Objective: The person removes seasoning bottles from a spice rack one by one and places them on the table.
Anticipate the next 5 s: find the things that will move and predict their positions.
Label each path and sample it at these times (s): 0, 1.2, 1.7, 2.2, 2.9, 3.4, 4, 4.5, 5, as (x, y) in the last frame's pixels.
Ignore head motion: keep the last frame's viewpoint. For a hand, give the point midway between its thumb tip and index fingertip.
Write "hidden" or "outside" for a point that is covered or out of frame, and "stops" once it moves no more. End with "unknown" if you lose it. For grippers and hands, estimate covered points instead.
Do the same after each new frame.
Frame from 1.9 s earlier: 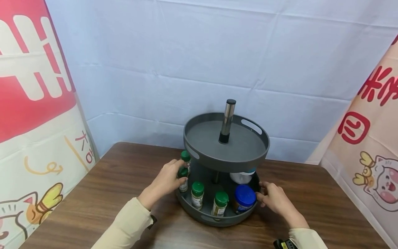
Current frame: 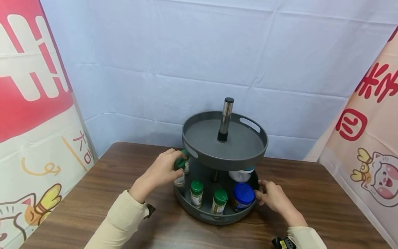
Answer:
green-capped seasoning bottle: (179, 172) (155, 168) (155, 169) (150, 170) stops
left hand: (189, 164) (165, 160) (164, 163) (159, 163) (158, 165) (156, 164) (157, 162) (159, 163) (165, 165)

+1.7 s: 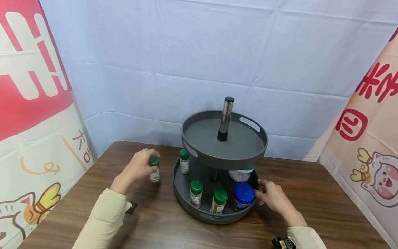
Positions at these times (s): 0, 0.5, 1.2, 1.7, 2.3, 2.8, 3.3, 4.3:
left hand: (164, 162) (159, 162) (157, 164) (156, 163) (157, 161) (158, 162) (164, 164) (184, 175)

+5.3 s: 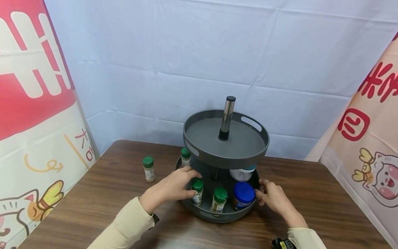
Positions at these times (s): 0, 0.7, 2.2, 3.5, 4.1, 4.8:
green-capped seasoning bottle: (197, 192) (197, 192) (198, 192) (194, 185) (188, 180) (164, 175)
left hand: (204, 184) (207, 184) (209, 186) (206, 178) (199, 174) (174, 168)

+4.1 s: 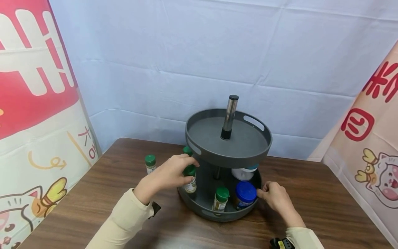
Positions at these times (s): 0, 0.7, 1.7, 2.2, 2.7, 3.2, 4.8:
green-capped seasoning bottle: (190, 179) (166, 173) (140, 173) (138, 168) stops
left hand: (201, 173) (176, 167) (149, 165) (146, 162) (148, 158) (149, 160) (154, 159)

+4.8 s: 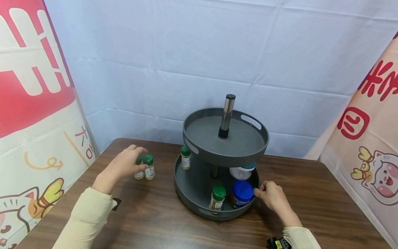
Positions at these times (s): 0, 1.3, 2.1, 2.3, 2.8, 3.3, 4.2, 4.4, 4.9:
left hand: (151, 159) (174, 171) (183, 172) (184, 173) (182, 181) stops

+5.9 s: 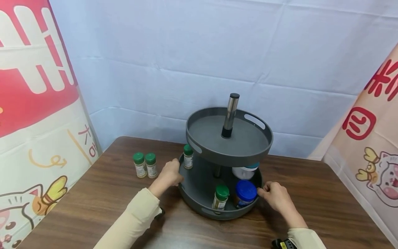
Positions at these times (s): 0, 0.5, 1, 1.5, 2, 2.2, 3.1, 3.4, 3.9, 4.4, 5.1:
right hand: (266, 192) (267, 193) (268, 195) (263, 195) (249, 196) (243, 197) (225, 192) (221, 194) (221, 195) (225, 196) (227, 194)

